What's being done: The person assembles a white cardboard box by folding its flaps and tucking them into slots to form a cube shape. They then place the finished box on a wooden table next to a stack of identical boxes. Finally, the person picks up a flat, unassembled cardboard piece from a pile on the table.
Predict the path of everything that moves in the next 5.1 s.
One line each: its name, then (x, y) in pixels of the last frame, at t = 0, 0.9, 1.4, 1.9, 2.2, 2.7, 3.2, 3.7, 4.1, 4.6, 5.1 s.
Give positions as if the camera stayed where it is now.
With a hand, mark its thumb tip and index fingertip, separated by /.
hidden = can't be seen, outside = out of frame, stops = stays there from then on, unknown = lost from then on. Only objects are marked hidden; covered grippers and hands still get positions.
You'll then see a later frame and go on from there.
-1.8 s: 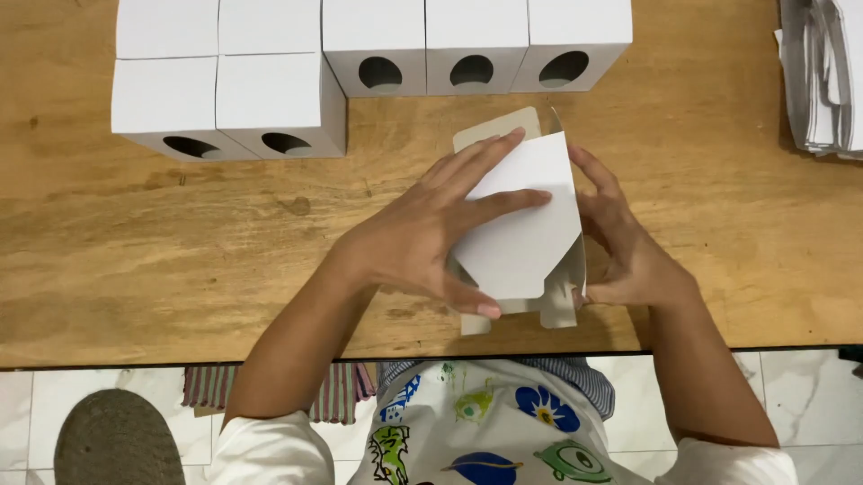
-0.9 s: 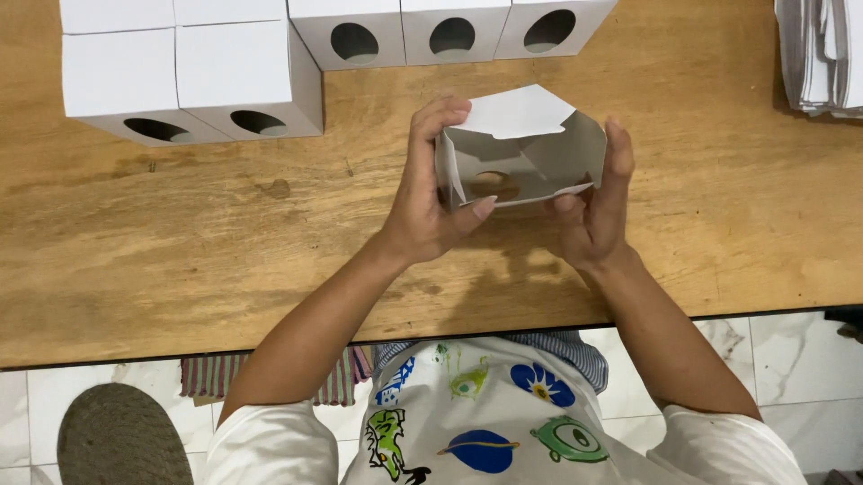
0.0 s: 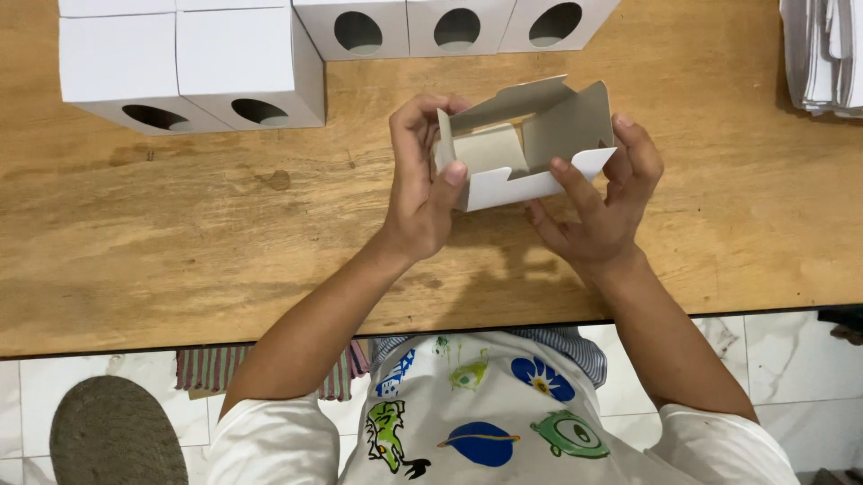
white cardboard box with round window: (523, 148) (503, 127) (509, 130) (512, 131) (512, 133) (516, 130) stops
left hand: (460, 165)/(447, 99) (490, 179)/(456, 131) (475, 168)/(458, 136) (469, 164)/(474, 134) (498, 206)/(463, 141) (500, 192)/(486, 161) (499, 192)/(484, 164) (503, 187)/(475, 170) stops
right hand: (525, 192)/(558, 157) (528, 185)/(549, 128) (562, 177)/(600, 129) (530, 195)/(554, 122) (535, 191)/(550, 130) (540, 189)/(550, 132) (532, 190)/(534, 143) (542, 187)/(529, 153) (562, 180)/(562, 154) (569, 177)/(573, 156) (573, 167)/(578, 161)

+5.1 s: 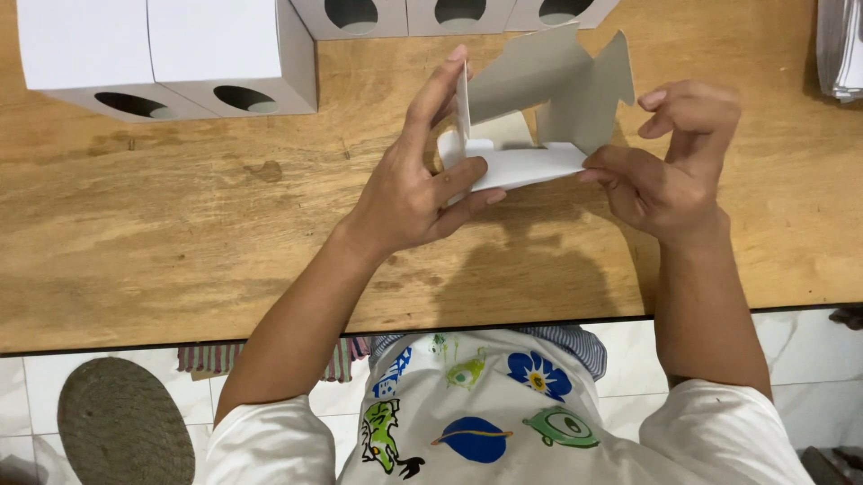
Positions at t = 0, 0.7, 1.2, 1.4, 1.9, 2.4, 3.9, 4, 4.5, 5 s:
left hand: (506, 190)/(475, 172) (502, 188)/(476, 168) (501, 185)/(472, 170) (503, 187)/(474, 168) (502, 189)/(474, 167) (505, 188)/(475, 169) (505, 191)/(476, 175) (506, 189)/(473, 177) (505, 186)/(481, 169) (494, 178)/(476, 69)
right hand: (587, 166)/(592, 157) (587, 161)/(584, 152) (580, 164)/(569, 154) (580, 171)/(572, 155) (578, 152)/(562, 167) (572, 158)/(556, 164) (534, 173)/(530, 179) (537, 169)/(529, 180) (522, 184)/(518, 185) (508, 194)/(512, 190)

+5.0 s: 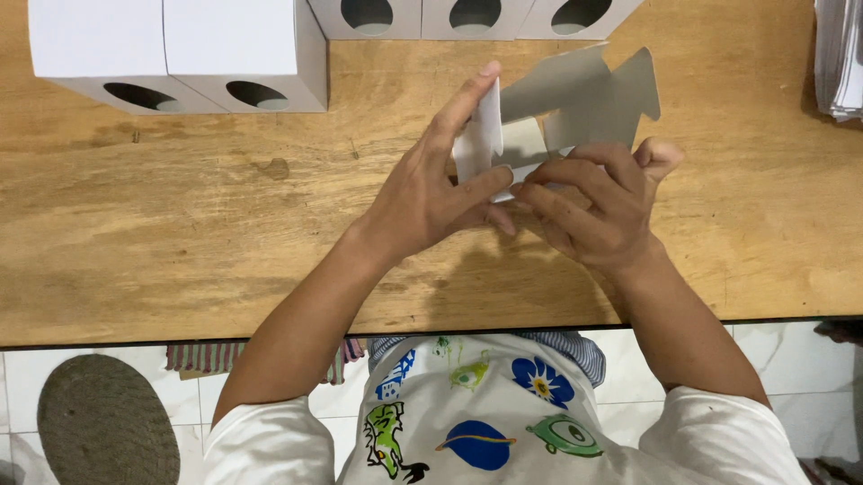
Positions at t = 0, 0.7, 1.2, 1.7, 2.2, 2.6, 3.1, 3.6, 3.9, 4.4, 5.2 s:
white cardboard box with round window: (547, 127) (552, 130) (549, 137) (546, 138) (553, 144) (554, 144) (535, 166) (550, 159) (568, 161) (561, 154) (544, 143)
left hand: (509, 181)/(495, 73) (518, 185)/(521, 159) (524, 197)/(517, 168) (525, 207)/(503, 155) (532, 219)/(514, 162) (531, 223)/(510, 163) (469, 218)/(472, 151) (462, 184)/(445, 125) (514, 276)/(462, 127) (530, 259)/(508, 157) (528, 240)/(505, 156)
right hand: (523, 198)/(526, 194) (510, 204)/(508, 203) (505, 207)/(510, 206) (556, 168)/(550, 195) (559, 173)/(563, 203) (569, 176)/(562, 201) (600, 274)/(717, 200) (693, 196)/(639, 187) (717, 229)/(675, 201) (549, 245)/(618, 195) (559, 179)/(560, 156)

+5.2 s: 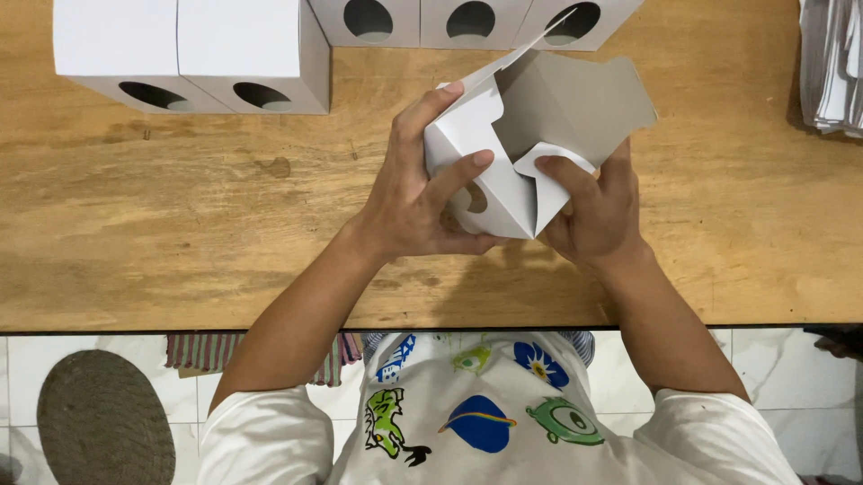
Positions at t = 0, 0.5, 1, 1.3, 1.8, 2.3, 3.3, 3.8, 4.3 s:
white cardboard box with round window: (529, 145) (532, 154) (532, 154) (531, 150) (534, 157) (536, 157) (624, 86) (608, 53) (566, 56)
left hand: (512, 238)/(487, 155) (509, 256)/(485, 161) (505, 264)/(481, 143) (504, 258)/(480, 138) (511, 258)/(488, 144) (514, 262)/(492, 141) (583, 240)/(553, 62) (590, 228)/outside (562, 221)/outside
right hand: (546, 182)/(545, 159) (567, 230)/(567, 181) (592, 221)/(577, 205) (620, 182)/(589, 200) (609, 210)/(586, 215) (599, 230)/(581, 218) (701, 182)/(647, 170) (673, 170)/(634, 135) (590, 174)/(569, 149)

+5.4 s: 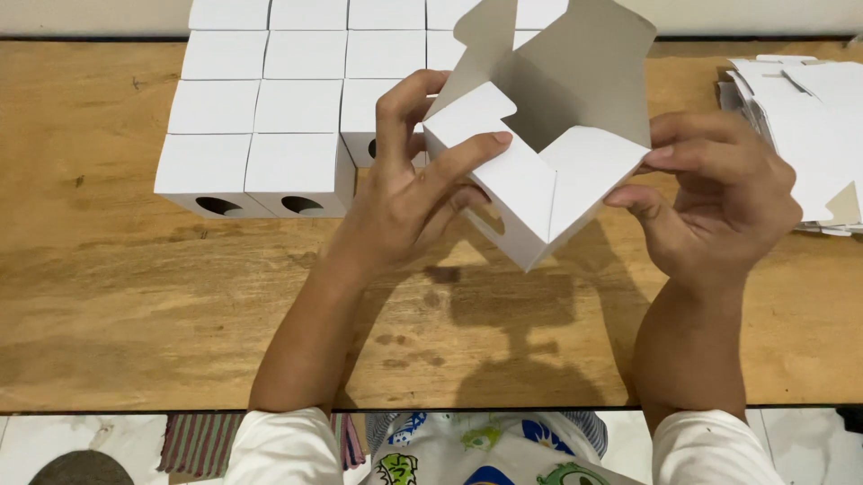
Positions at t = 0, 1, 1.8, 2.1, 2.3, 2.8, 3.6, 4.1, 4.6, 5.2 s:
white cardboard box with round window: (537, 148) (502, 176) (497, 174) (505, 170) (506, 172) (511, 175) (534, 148) (559, 161) (527, 87) (549, 121)
left hand: (484, 177)/(502, 134) (482, 161)/(489, 156) (443, 147)/(452, 150) (434, 149)/(456, 149) (432, 151)/(460, 151) (435, 158)/(459, 154) (487, 200)/(438, 166) (499, 261)/(482, 182) (535, 209)/(469, 143) (524, 232)/(459, 110)
right hand: (605, 190)/(660, 155) (566, 199)/(587, 194) (572, 202)/(586, 196) (575, 199)/(595, 192) (581, 196)/(590, 193) (586, 197)/(598, 194) (640, 154)/(636, 127) (673, 150)/(663, 102) (554, 234)/(609, 90) (589, 213)/(655, 122)

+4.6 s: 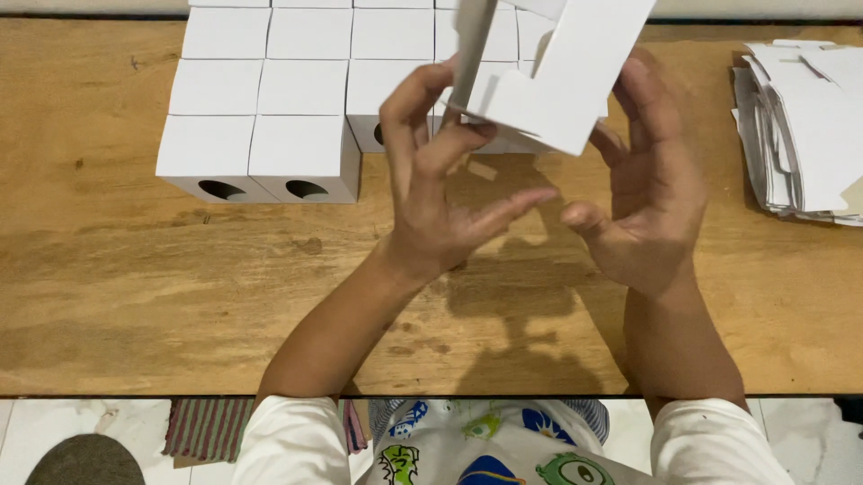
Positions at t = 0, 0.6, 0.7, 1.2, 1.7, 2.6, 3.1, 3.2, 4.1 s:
white cardboard box with round window: (546, 65) (569, 101) (566, 100) (606, 104) (623, 114) (618, 113) (607, 119) (607, 120) (585, 117)
left hand: (549, 194)/(485, 124) (539, 217)/(475, 88) (539, 211)/(475, 98) (550, 193)/(519, 133) (552, 202)/(536, 171) (564, 222)/(530, 178) (550, 217)/(519, 192) (559, 227)/(518, 192) (531, 199)/(492, 187)
right hand: (570, 219)/(632, 68) (606, 197)/(680, 102) (589, 214)/(679, 106) (614, 174)/(709, 134) (604, 167)/(734, 94) (589, 161)/(691, 64) (583, 166)/(686, 72) (583, 169)/(687, 75) (592, 183)/(706, 62)

